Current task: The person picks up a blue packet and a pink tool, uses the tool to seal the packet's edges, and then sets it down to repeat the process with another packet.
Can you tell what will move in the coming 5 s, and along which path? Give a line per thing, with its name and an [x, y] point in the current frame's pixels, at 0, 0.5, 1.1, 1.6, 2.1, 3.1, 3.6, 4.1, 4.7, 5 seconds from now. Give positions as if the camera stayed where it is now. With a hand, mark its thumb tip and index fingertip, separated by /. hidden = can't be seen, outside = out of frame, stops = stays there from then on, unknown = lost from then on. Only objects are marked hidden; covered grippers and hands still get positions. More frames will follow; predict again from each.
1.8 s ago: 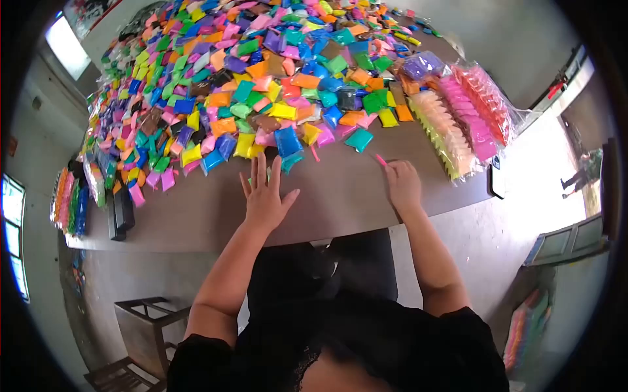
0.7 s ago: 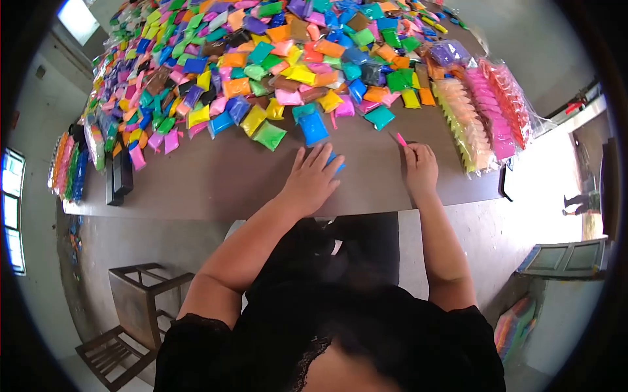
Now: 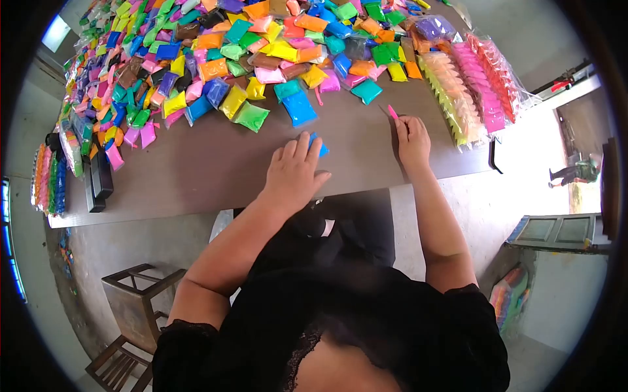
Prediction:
blue clay packet: [317, 146] [316, 152] [315, 151] [312, 153] [309, 153] [308, 154] stops
pink plastic tool: [394, 114] [322, 149] [340, 129] [342, 127] [322, 143] [321, 141] [312, 146] [328, 138] [314, 146] [314, 139]
left hand: [324, 178]/[317, 141] [309, 168]/[315, 155] [311, 169]/[313, 150] [304, 159]/[305, 141] [312, 173]/[313, 153] [301, 169]/[304, 154] [302, 169]/[308, 156] [289, 171]/[299, 163] [308, 179]/[310, 161] [310, 180]/[308, 161]
right hand: [399, 121]/[401, 124] [334, 153]/[335, 150] [346, 136]/[349, 136] [349, 136]/[351, 135] [333, 146]/[336, 145] [336, 143]/[338, 141] [321, 147]/[325, 146] [337, 145]/[338, 144] [325, 149]/[327, 149] [323, 140]/[325, 138]

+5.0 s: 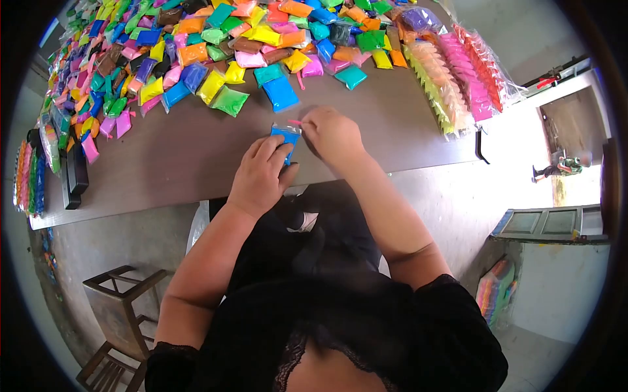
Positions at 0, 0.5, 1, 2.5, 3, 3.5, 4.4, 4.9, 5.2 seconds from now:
blue clay packet: [285, 139] [280, 143] [302, 168] [308, 177] [304, 186] [311, 189] [308, 194] [299, 161] [302, 148]
pink plastic tool: [295, 122] [324, 122] [335, 150] [345, 169] [319, 197] [337, 166] [331, 171] [311, 143] [305, 136]
left hand: [291, 166]/[290, 145] [279, 152]/[285, 133] [310, 172]/[312, 152] [314, 182]/[316, 163] [316, 179]/[319, 169] [314, 179]/[319, 175] [315, 173]/[321, 169] [303, 145]/[302, 132] [291, 154]/[298, 143]
right hand: [305, 124]/[307, 122] [312, 134]/[311, 128] [322, 164]/[320, 159] [331, 174]/[336, 170] [325, 194]/[328, 185] [332, 177]/[328, 179] [330, 189]/[326, 190] [314, 158]/[318, 157] [309, 149]/[312, 145]

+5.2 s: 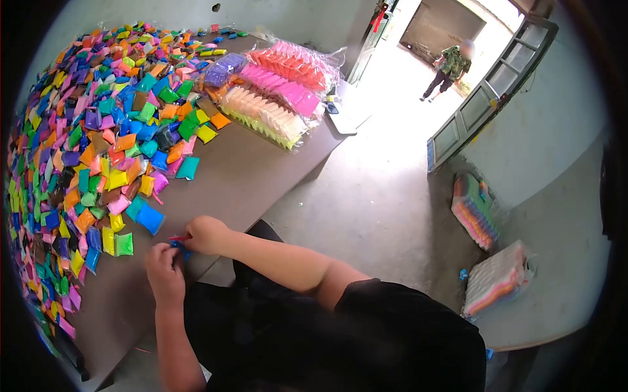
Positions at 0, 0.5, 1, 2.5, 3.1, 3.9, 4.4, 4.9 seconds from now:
blue clay packet: [180, 250] [174, 250] [177, 256] [166, 256] stops
pink plastic tool: [181, 238] [185, 241] hidden [179, 243] [180, 250] stops
left hand: [177, 259]/[174, 249] [179, 257]/[178, 245] [182, 266]/[175, 250] [170, 267]/[172, 260] [178, 268]/[170, 261] [177, 268]/[172, 263] [178, 270]/[172, 261] [176, 269]/[164, 253]
right hand: [189, 246]/[192, 241] [187, 245]/[192, 235] [183, 247]/[193, 239] [187, 240]/[185, 238] [184, 247]/[185, 245] [184, 248]/[185, 246] stops

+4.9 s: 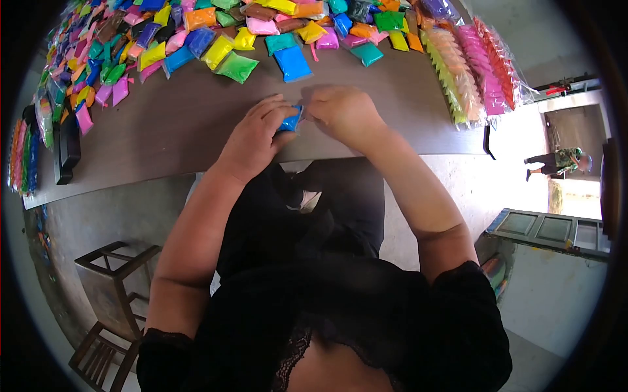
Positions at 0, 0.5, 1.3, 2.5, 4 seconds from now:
blue clay packet: [289, 120] [291, 120] [300, 114] [298, 112] [282, 107]
pink plastic tool: [304, 120] [312, 121] [339, 107] [314, 109] [303, 108]
left hand: [288, 135]/[292, 110] [286, 133]/[293, 109] [301, 130]/[305, 113] [299, 133]/[305, 120] [280, 128]/[282, 122]
right hand: [319, 118]/[314, 118] [322, 120]/[321, 116] [344, 113]/[345, 108] [324, 114]/[321, 109] [314, 112]/[313, 109]

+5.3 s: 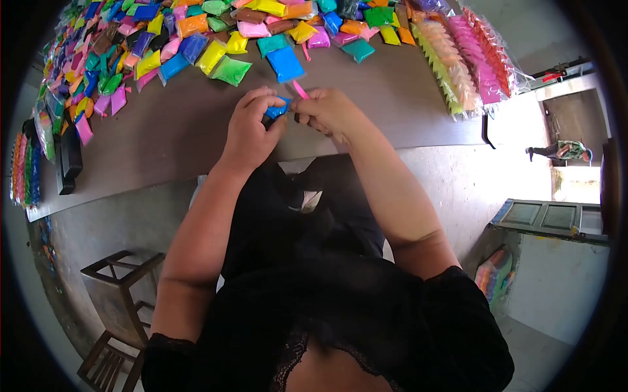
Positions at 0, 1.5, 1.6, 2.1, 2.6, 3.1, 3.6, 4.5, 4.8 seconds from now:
blue clay packet: [278, 109] [288, 118] [289, 117] [291, 119] [291, 120] [305, 128] [307, 121] [301, 124] [302, 124]
pink plastic tool: [300, 91] [315, 104] [315, 104] [317, 107] [310, 109] [322, 113] [326, 108] [317, 129] [317, 129]
left hand: [281, 120]/[280, 103] [300, 124]/[298, 108] [296, 123]/[297, 107] [295, 124]/[296, 108] [292, 126]/[296, 111] [305, 133]/[310, 115] [304, 144]/[320, 121] [296, 141]/[308, 131] [295, 144]/[309, 135]
right hand: [291, 105]/[300, 114] [305, 117]/[307, 124] [306, 117]/[311, 126] [307, 122]/[313, 131] [304, 124]/[309, 130] [319, 131]/[327, 129] [322, 134]/[335, 120] [330, 132]/[329, 129] [329, 129]/[327, 127]

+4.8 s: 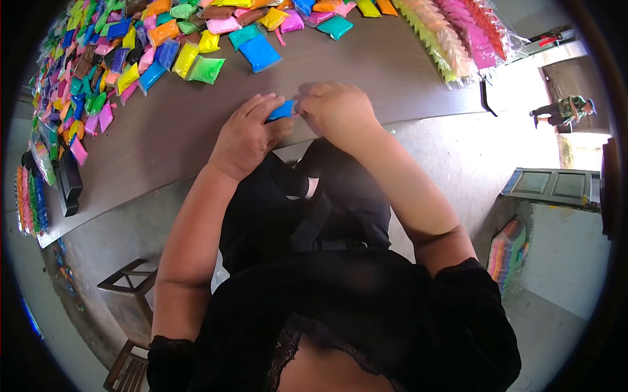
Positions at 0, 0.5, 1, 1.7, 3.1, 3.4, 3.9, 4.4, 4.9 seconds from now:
blue clay packet: [281, 111] [282, 112] [281, 111] [274, 114] [308, 128] [307, 129] [308, 131] [286, 94] [283, 91]
pink plastic tool: [297, 114] [301, 111] [335, 135] [300, 99] [344, 96] [340, 96] [339, 110] [352, 89] [363, 74]
left hand: [277, 133]/[289, 122] [276, 133]/[289, 123] [274, 134]/[286, 124] [280, 122]/[276, 93] [293, 123]/[298, 118] [299, 119]/[300, 119] [310, 128]/[311, 124] [284, 104]/[287, 75] [293, 116]/[282, 75]
right hand: [310, 112]/[308, 110] [311, 111]/[309, 111] [348, 121]/[343, 121] [299, 112]/[289, 91] [318, 112]/[319, 110] [319, 119]/[323, 120] [319, 126]/[322, 124] [331, 94]/[337, 97] [353, 78]/[351, 88]

